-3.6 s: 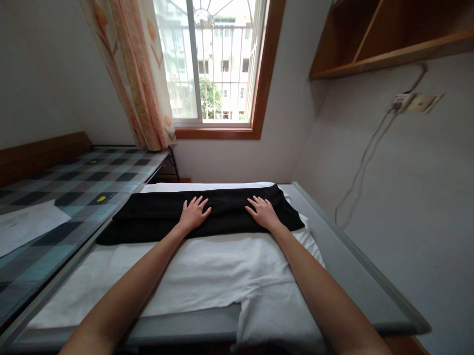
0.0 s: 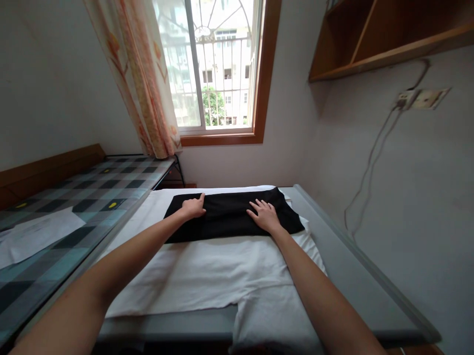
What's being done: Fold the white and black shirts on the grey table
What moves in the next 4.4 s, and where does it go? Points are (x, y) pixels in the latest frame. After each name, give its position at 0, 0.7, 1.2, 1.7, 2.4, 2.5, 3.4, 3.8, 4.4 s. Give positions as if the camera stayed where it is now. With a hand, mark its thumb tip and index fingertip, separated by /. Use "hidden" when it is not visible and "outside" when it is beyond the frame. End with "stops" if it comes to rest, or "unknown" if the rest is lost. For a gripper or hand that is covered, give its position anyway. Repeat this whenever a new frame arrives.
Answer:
left hand: (205, 211)/(203, 195) (205, 205)/(204, 199) (209, 207)/(208, 201) (212, 200)/(208, 194) (214, 211)/(213, 202) (216, 213)/(214, 203) (214, 210)/(215, 200) (212, 212)/(214, 203) (213, 211)/(213, 203)

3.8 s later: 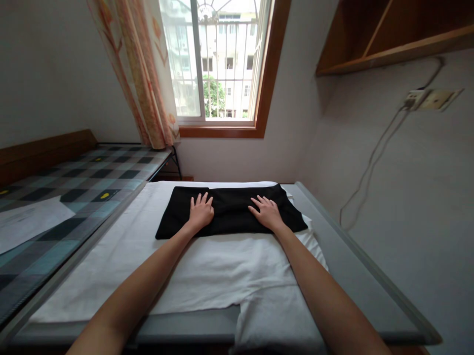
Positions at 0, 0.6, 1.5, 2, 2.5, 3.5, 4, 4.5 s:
left hand: (211, 207)/(214, 198) (212, 206)/(213, 197) (210, 206)/(211, 197) (212, 209)/(215, 200) (212, 209)/(215, 199) (205, 204)/(206, 208) (213, 198)/(212, 195) (212, 204)/(207, 194)

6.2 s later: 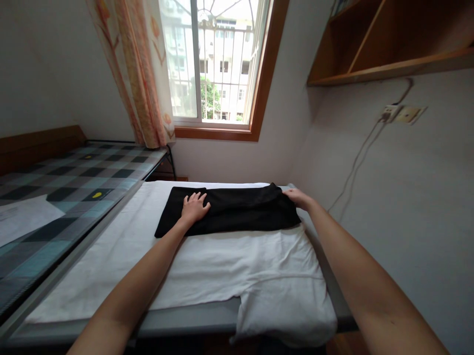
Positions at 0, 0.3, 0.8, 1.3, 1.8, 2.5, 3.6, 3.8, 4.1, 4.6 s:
black shirt: (228, 210) (228, 210) (223, 209) (211, 210) (210, 208) (210, 204) (206, 204) (207, 208) stops
left hand: (209, 203)/(206, 195) (209, 203)/(206, 194) (217, 204)/(219, 196) (226, 218)/(236, 204) (242, 228)/(249, 220) (234, 221)/(240, 223) (232, 219)/(229, 222) (229, 207)/(229, 202) (228, 211)/(228, 200) (228, 211)/(227, 200)
right hand: (279, 192)/(280, 196) (273, 198)/(274, 199) (244, 183)/(243, 178) (241, 195)/(242, 188) (240, 200)/(241, 193) (233, 181)/(234, 181) (223, 185)/(224, 183) (231, 192)/(230, 187) (232, 202)/(234, 195) (229, 206)/(232, 197)

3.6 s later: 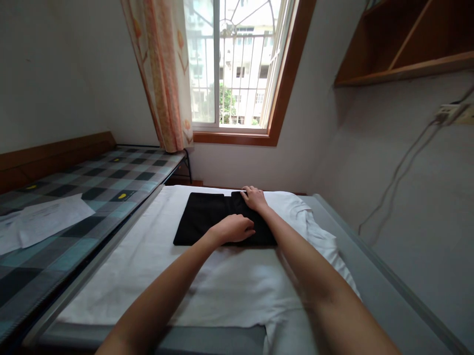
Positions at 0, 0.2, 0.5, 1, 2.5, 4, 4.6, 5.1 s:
black shirt: (224, 212) (226, 216) (226, 218) (226, 219) (230, 222) stops
left hand: (254, 231)/(249, 234) (249, 217)/(249, 212) (248, 221)/(247, 209) (247, 221)/(246, 209) (228, 214)/(228, 208) (231, 209)/(228, 210) stops
right hand: (242, 192)/(243, 190) (250, 201)/(249, 195) (252, 212)/(254, 204) (249, 216)/(251, 206) (246, 220)/(247, 209) (240, 241)/(231, 222) (233, 251)/(233, 220) (234, 239)/(231, 221)

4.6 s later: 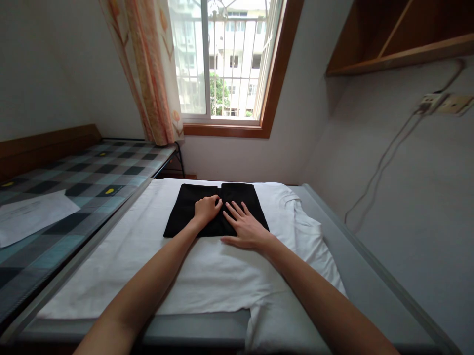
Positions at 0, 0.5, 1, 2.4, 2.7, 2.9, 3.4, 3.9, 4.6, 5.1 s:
black shirt: (220, 212) (220, 213) (220, 212) (219, 213) (223, 213) (224, 212) (224, 213) (223, 211) (247, 210) (245, 208)
left hand: (221, 200)/(218, 201) (221, 200)/(218, 202) (221, 201)/(218, 202) (221, 200)/(219, 202) (224, 202)/(221, 202) (224, 201)/(222, 194) (231, 203)/(233, 197) (237, 212)/(239, 205) (235, 213)/(235, 202) (237, 218)/(240, 203)
right hand: (221, 240)/(222, 212) (223, 229)/(220, 213) (225, 219)/(224, 206) (221, 231)/(219, 215) (253, 200)/(253, 196) (257, 200)/(259, 199) (253, 202)/(254, 205) (251, 203)/(253, 204) (273, 202)/(275, 202) (281, 184)/(266, 190)

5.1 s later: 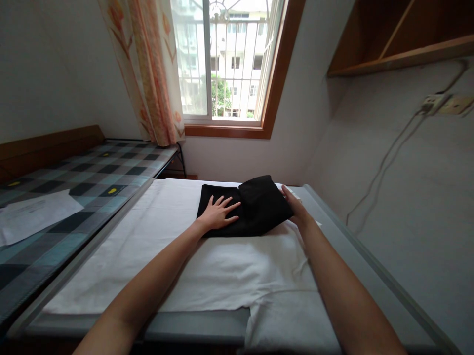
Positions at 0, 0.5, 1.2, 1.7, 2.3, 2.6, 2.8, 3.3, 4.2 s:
black shirt: (246, 208) (225, 208) (217, 209) (217, 209) (216, 210) (218, 210) (218, 209) (238, 196) (243, 205)
left hand: (237, 218)/(241, 204) (216, 181)/(223, 187) (208, 194)/(203, 180) (209, 190)/(207, 176) (209, 190)/(211, 187) (203, 191)/(202, 186) (202, 190)/(199, 185) (209, 188)/(204, 176) (220, 198)/(218, 199)
right hand: (282, 185)/(267, 190) (253, 198)/(241, 194) (230, 229)/(225, 206) (229, 234)/(222, 212) (231, 237)/(223, 213) (235, 221)/(233, 203) (233, 217)/(235, 200) (263, 193)/(266, 182) (245, 211)/(243, 200)

